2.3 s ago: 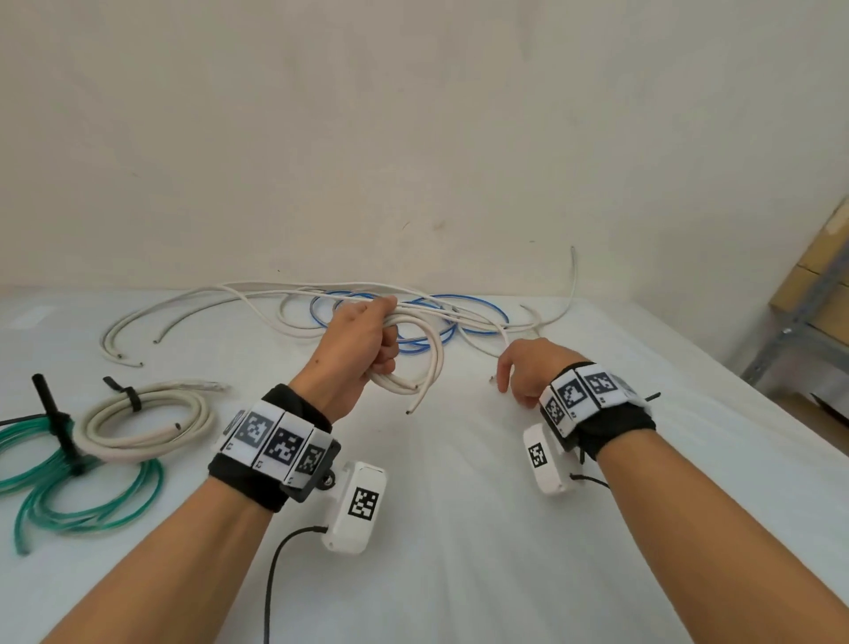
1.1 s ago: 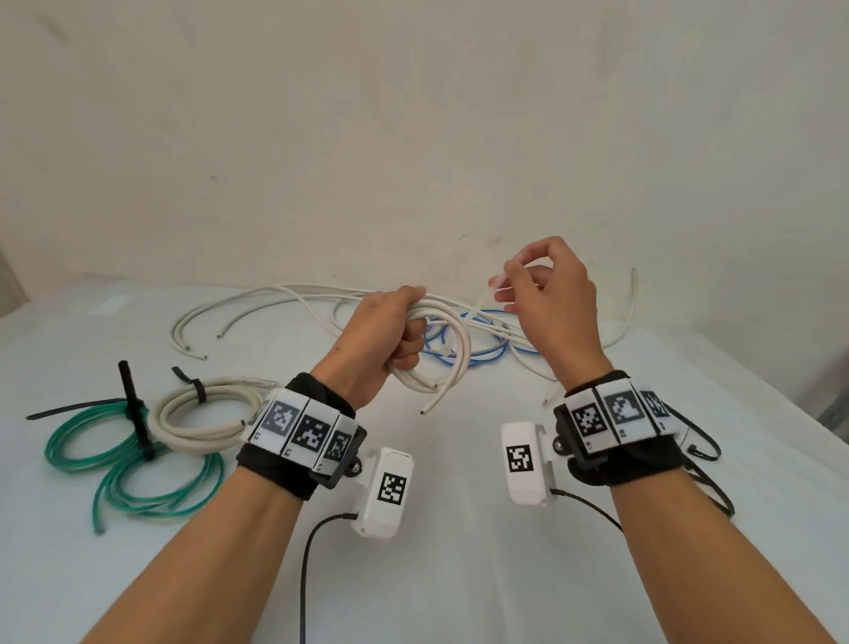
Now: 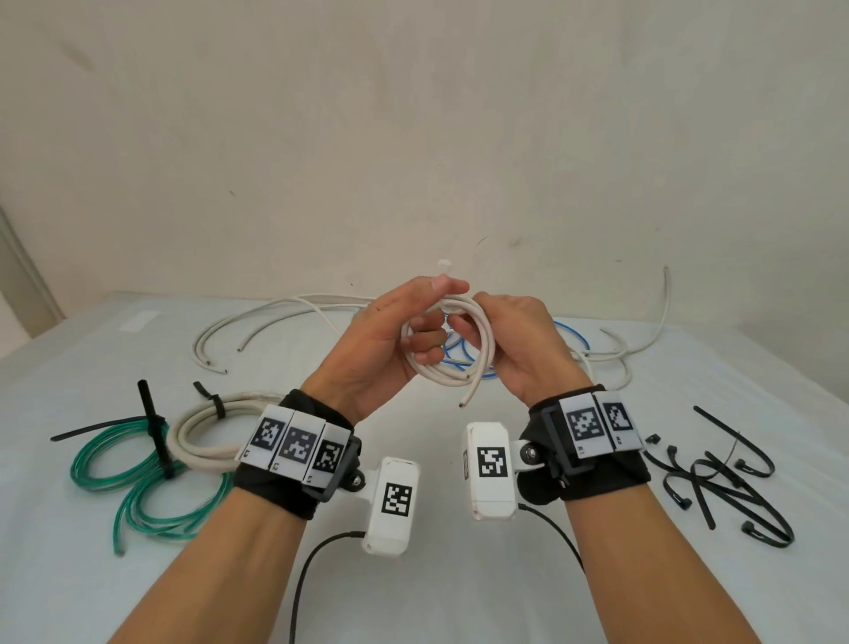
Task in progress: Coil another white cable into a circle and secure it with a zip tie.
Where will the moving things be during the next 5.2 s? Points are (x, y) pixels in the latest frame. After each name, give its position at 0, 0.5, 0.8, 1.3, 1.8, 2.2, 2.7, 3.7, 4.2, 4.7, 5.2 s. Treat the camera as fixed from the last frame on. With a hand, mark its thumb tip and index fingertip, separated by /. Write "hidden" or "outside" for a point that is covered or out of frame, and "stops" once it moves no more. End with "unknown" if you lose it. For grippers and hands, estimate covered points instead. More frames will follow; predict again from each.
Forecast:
coiled white cable: (448, 341) (450, 366) (451, 362) (452, 362) (441, 375) (433, 380) (430, 373) (416, 355) (428, 353) (429, 351) (435, 378)
white zip tie: (444, 276) (452, 297) (442, 290) (445, 292) (445, 306) (449, 307) (437, 301) (437, 311) (445, 307) (444, 305) (454, 303)
left hand: (449, 282)/(468, 295) (438, 287)/(427, 330) (435, 296)/(430, 328) (437, 295)/(429, 330) (436, 307)/(417, 337) (433, 310)/(407, 340) (427, 304)/(403, 336) (438, 303)/(422, 300) (445, 293)/(445, 284) (440, 305)/(446, 292) (445, 335)/(448, 325)
right hand: (468, 305)/(458, 310) (458, 286)/(443, 283) (460, 289)/(443, 286) (462, 293)/(447, 290) (456, 308)/(456, 302) (451, 308)/(455, 297) (454, 312)/(456, 294) (445, 282)/(438, 284) (452, 273)/(448, 276) (455, 282)/(452, 289) (464, 262)/(465, 270)

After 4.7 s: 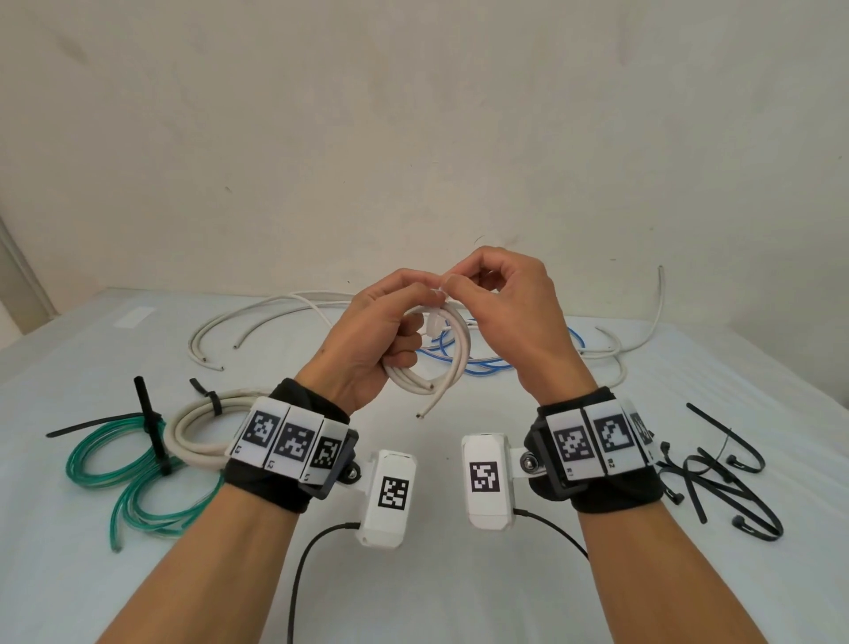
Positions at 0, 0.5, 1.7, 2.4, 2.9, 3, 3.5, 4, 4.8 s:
coiled white cable: (427, 348) (431, 376) (426, 374) (398, 326) (383, 326) (334, 341) (226, 422) stops
white zip tie: (442, 303) (451, 300) (445, 305) (406, 283) (413, 284) (375, 294) hidden hidden hidden
left hand: (438, 303)/(444, 289) (442, 332)/(445, 323) (446, 326)/(454, 328) (387, 302)/(387, 301) (353, 318)/(371, 318) (309, 328)/(327, 329) (218, 395)/(219, 413) (303, 319)/(306, 309) (455, 389)/(463, 397)
right hand: (452, 279)/(450, 287) (462, 260)/(463, 268) (448, 288)/(433, 297) (426, 313)/(422, 331) (421, 319)/(422, 346) (429, 326)/(430, 354) (419, 378)/(428, 399) (510, 383)/(518, 362) (564, 397)/(566, 388)

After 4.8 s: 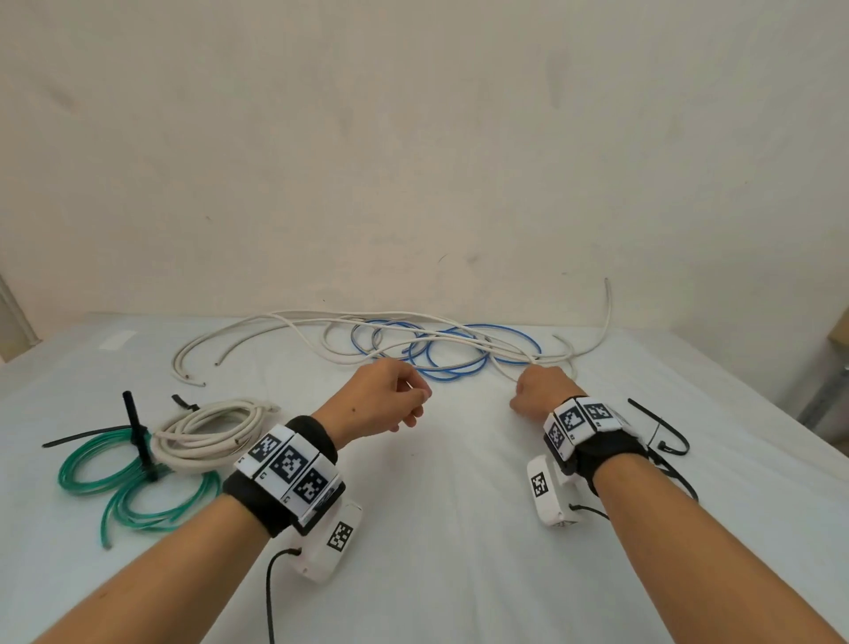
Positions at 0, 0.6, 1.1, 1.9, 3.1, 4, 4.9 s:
long white cable: (365, 313) (425, 308) (394, 321) (409, 351) (407, 335) (413, 304) (400, 290)
left hand: (417, 391)/(424, 399) (426, 305)/(438, 302) (358, 254)/(373, 276) (398, 329)/(418, 337) (393, 315)/(388, 273) (403, 279)/(407, 265) (376, 273)/(392, 256)
right hand: (520, 397)/(523, 390) (444, 309)/(433, 314) (424, 309)/(422, 317) (408, 292)/(402, 291) (425, 315)/(424, 326) (428, 276)/(423, 273) (422, 276)/(416, 273)

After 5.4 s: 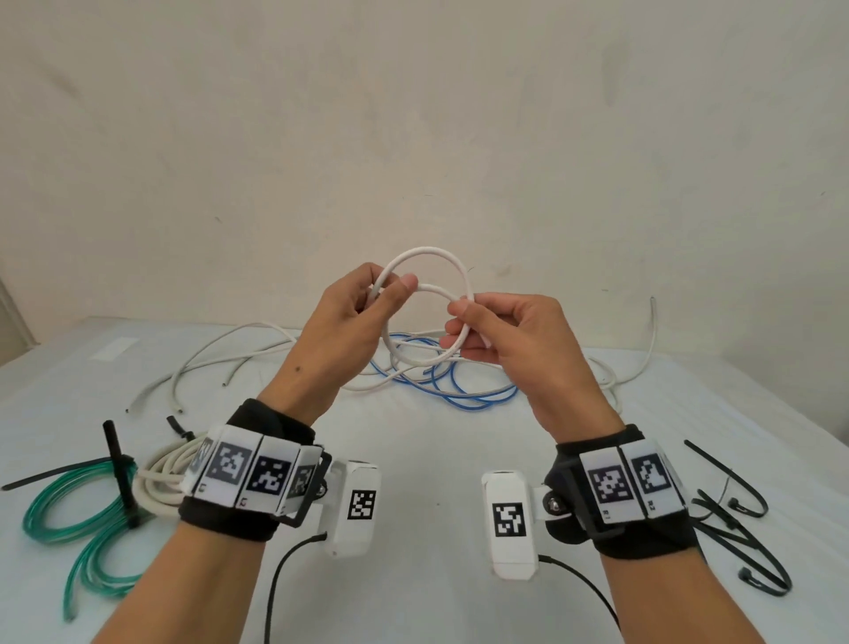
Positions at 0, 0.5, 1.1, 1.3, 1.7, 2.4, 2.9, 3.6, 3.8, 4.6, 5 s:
long white cable: (424, 307) (423, 312) (471, 299) (477, 302) (450, 297) (465, 293) (451, 295) (471, 311) (464, 312) (459, 310) (452, 335)
left hand: (411, 274)/(403, 303) (407, 279)/(387, 313) (408, 287)/(439, 300) (450, 297)/(450, 334) (426, 293)/(425, 318) (459, 273)/(452, 329) (444, 277)/(433, 334) (448, 282)/(449, 327) (444, 290)/(438, 326) (440, 292)/(435, 312) (434, 284)/(412, 203)
right hand: (461, 304)/(452, 312) (454, 309)/(448, 322) (523, 268)/(514, 306) (528, 278)/(513, 311) (498, 283)/(480, 315) (497, 272)/(480, 308) (499, 260)/(467, 295) (511, 263)/(498, 293) (502, 274)/(482, 289) (507, 262)/(494, 304) (476, 272)/(478, 321)

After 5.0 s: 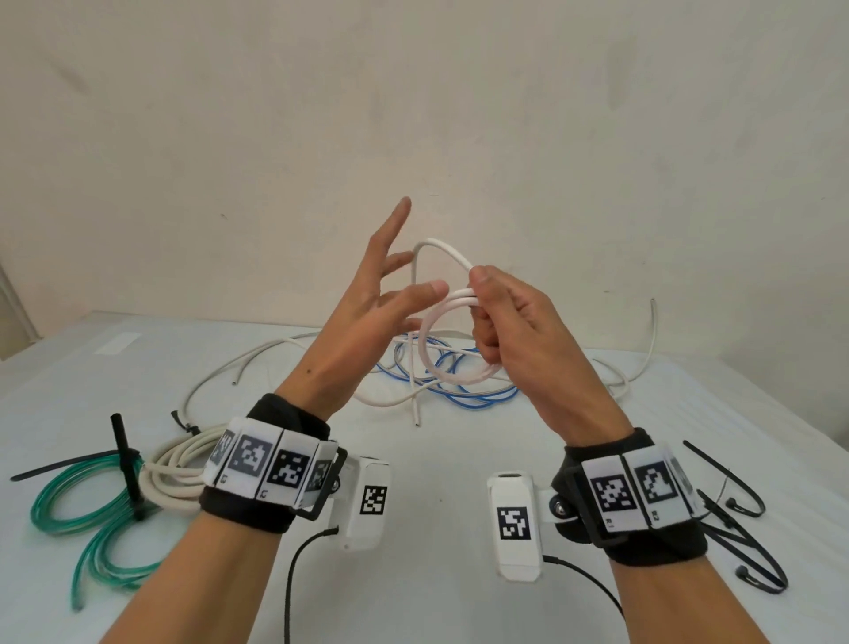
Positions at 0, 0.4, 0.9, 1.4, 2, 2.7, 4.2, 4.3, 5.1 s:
long white cable: (458, 333) (457, 338) (464, 320) (491, 302) (456, 353) (441, 345) (400, 322) (402, 321) (426, 347)
left hand: (441, 282)/(420, 203) (402, 274)/(394, 276) (416, 272)/(413, 280) (461, 278)/(464, 335) (455, 324)/(460, 313) (434, 304)/(417, 335) (374, 282)/(361, 312) (377, 281)/(362, 311) (398, 299)/(390, 331)
right hand: (483, 271)/(483, 320) (470, 280)/(477, 327) (502, 268)/(497, 314) (540, 255)/(528, 297) (469, 288)/(446, 331) (462, 282)/(450, 332) (444, 310)/(403, 397) (450, 310)/(410, 399) (481, 315)/(477, 313)

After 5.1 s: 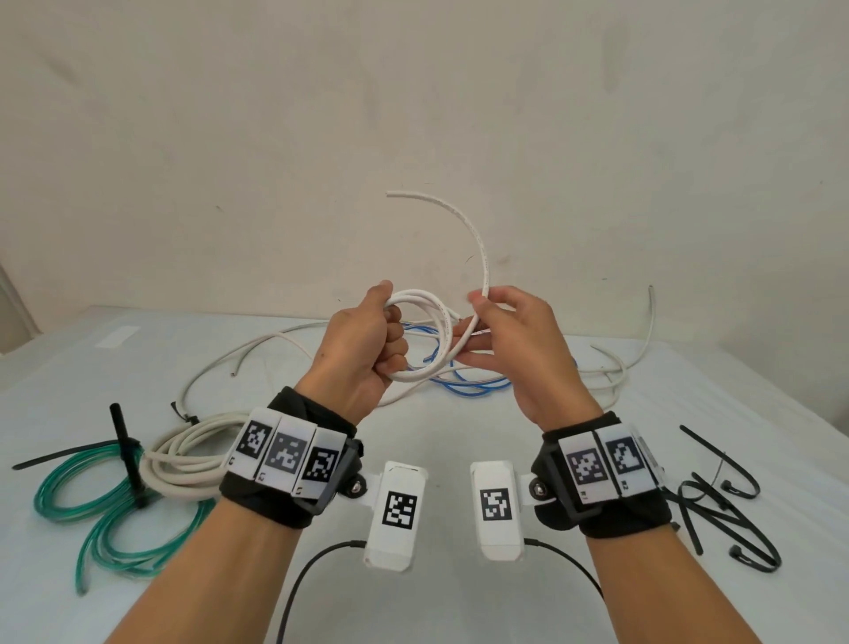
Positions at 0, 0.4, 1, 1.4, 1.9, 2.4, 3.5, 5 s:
long white cable: (421, 335) (434, 362) (437, 366) (478, 369) (459, 335) (446, 326) (434, 344) (498, 371)
left hand: (392, 287)/(384, 318) (431, 301)/(423, 342) (446, 282)/(416, 331) (424, 280)/(431, 293) (450, 296)/(473, 295) (426, 271)/(430, 311) (412, 304)/(404, 322) (484, 324)/(463, 334)
right hand: (476, 301)/(472, 300) (459, 296)/(445, 328) (445, 303)/(447, 349) (472, 305)/(488, 347) (478, 276)/(449, 312) (472, 271)/(461, 314) (449, 293)/(448, 332) (595, 339)/(588, 351)

